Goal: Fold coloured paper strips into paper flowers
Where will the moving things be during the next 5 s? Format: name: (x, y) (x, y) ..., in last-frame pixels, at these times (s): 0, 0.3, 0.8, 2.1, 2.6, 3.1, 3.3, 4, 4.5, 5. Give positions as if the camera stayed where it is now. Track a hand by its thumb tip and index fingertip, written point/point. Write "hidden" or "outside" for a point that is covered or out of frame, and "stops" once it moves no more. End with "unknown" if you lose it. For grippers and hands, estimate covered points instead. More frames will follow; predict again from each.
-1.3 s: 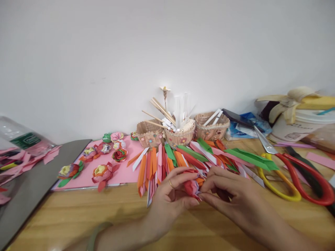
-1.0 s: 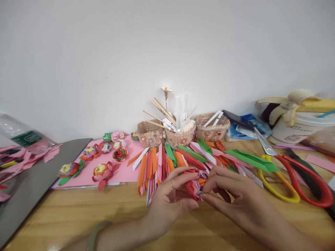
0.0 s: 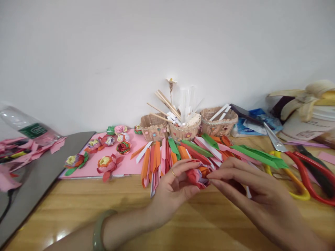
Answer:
red, lilac and orange paper flower: (196, 177) (193, 171) (195, 170) (196, 183) (197, 185) (195, 184) (198, 185) (199, 183) (196, 180) (197, 181)
left hand: (200, 189)/(198, 165) (195, 181)/(191, 159) (193, 179)/(190, 156) (186, 170)/(196, 168) (191, 175)/(200, 170) (188, 171)/(196, 170) (193, 174)/(198, 171) (193, 176)/(198, 172) (194, 175)/(195, 168) (194, 179)/(197, 167)
right hand: (214, 177)/(206, 181) (217, 184)/(199, 179) (219, 186)/(199, 179) (214, 184)/(206, 185) (209, 178)/(209, 192) (210, 179)/(204, 186) (213, 181)/(206, 184) (213, 180)/(203, 183) (208, 179)/(204, 188) (212, 183)/(211, 191)

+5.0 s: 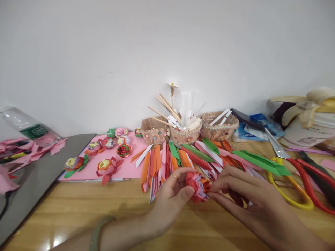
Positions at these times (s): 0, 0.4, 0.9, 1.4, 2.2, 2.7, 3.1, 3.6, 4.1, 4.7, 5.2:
left hand: (194, 186)/(197, 173) (193, 191)/(196, 171) (192, 185)/(197, 171) (196, 187)/(200, 174) (191, 181)/(197, 174) (193, 183)/(197, 174) (195, 186)/(199, 178) (197, 188)/(201, 178) (198, 190)/(200, 176) (198, 190)/(200, 176) (190, 177)/(195, 169)
right hand: (213, 190)/(212, 198) (216, 190)/(211, 194) (216, 192)/(205, 192) (210, 194)/(204, 202) (217, 192)/(202, 195) (215, 193)/(202, 198) (206, 194)/(207, 209) (205, 198)/(214, 214) (201, 194)/(211, 210) (205, 196)/(214, 210) (216, 185)/(207, 187)

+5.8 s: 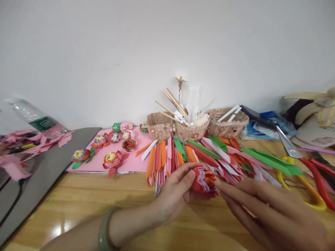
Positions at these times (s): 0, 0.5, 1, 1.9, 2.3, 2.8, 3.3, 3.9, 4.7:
red, lilac and orange paper flower: (204, 181) (203, 189) (207, 184) (206, 185) (207, 185) (206, 183) (207, 186) (208, 187) (210, 191)
left hand: (197, 172)/(202, 166) (196, 170)/(208, 174) (205, 189)/(210, 165) (202, 180)/(211, 168) (203, 181)/(208, 166) (206, 183)/(206, 165) (210, 189)/(209, 169) (212, 192)/(209, 168) (216, 198)/(213, 173)
right hand: (233, 198)/(213, 192) (226, 196)/(217, 196) (218, 186)/(216, 194) (217, 182)/(215, 193) (221, 183)/(216, 198) (223, 183)/(214, 190) (215, 187)/(214, 196) (218, 186)/(215, 200) (214, 195)/(221, 207)

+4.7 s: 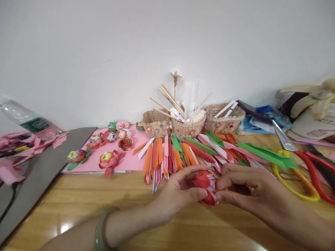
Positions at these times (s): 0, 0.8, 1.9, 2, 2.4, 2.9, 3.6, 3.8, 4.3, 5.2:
red, lilac and orange paper flower: (206, 187) (202, 179) (204, 182) (203, 181) (204, 183) (204, 183) (201, 179) (202, 179) (205, 184) (205, 184)
left hand: (212, 194)/(209, 169) (204, 183)/(201, 161) (206, 187)/(203, 164) (206, 186)/(202, 163) (207, 189)/(204, 164) (207, 189)/(203, 165) (205, 185)/(201, 162) (204, 186)/(200, 163) (210, 194)/(204, 166) (211, 197)/(204, 167)
right hand: (210, 191)/(217, 203) (220, 182)/(210, 189) (210, 188)/(215, 198) (211, 187)/(212, 196) (211, 186)/(211, 197) (212, 186)/(211, 198) (226, 183)/(214, 185) (216, 179)/(209, 187) (212, 188)/(216, 197) (211, 185)/(220, 196)

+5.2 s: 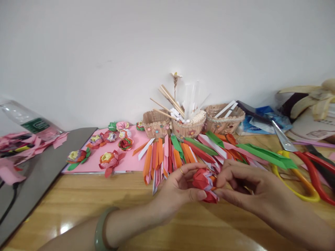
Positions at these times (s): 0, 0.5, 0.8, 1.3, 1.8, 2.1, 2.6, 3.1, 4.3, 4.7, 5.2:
red, lilac and orange paper flower: (205, 185) (203, 180) (203, 179) (205, 180) (204, 184) (202, 181) (200, 177) stops
left hand: (211, 197)/(204, 168) (202, 183)/(202, 162) (199, 181)/(202, 160) (194, 173)/(204, 163) (203, 190)/(205, 167) (208, 193)/(204, 165) (204, 184)/(200, 161) (202, 182)/(200, 161) (204, 186)/(200, 162) stops
right hand: (211, 185)/(220, 196) (228, 178)/(214, 176) (228, 181)/(211, 176) (227, 189)/(217, 189) (224, 185)/(217, 186) (222, 182)/(213, 186) (228, 179)/(224, 177) (224, 182)/(213, 184) (221, 180)/(211, 185) (218, 183)/(207, 179) (219, 189)/(210, 186)

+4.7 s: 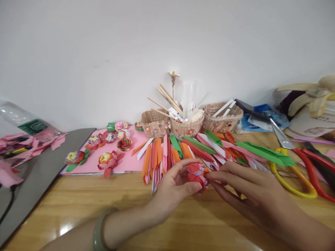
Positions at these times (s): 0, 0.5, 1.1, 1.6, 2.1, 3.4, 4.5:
left hand: (204, 185)/(199, 162) (204, 184)/(199, 161) (202, 183)/(199, 161) (204, 186)/(200, 162) (206, 190)/(201, 163) (209, 193)/(202, 164) (209, 195)/(202, 165)
right hand: (216, 181)/(205, 178) (218, 187)/(209, 184) (214, 181)/(205, 188) (214, 180)/(208, 189) (214, 183)/(209, 191) (216, 183)/(212, 193) (215, 185)/(210, 194)

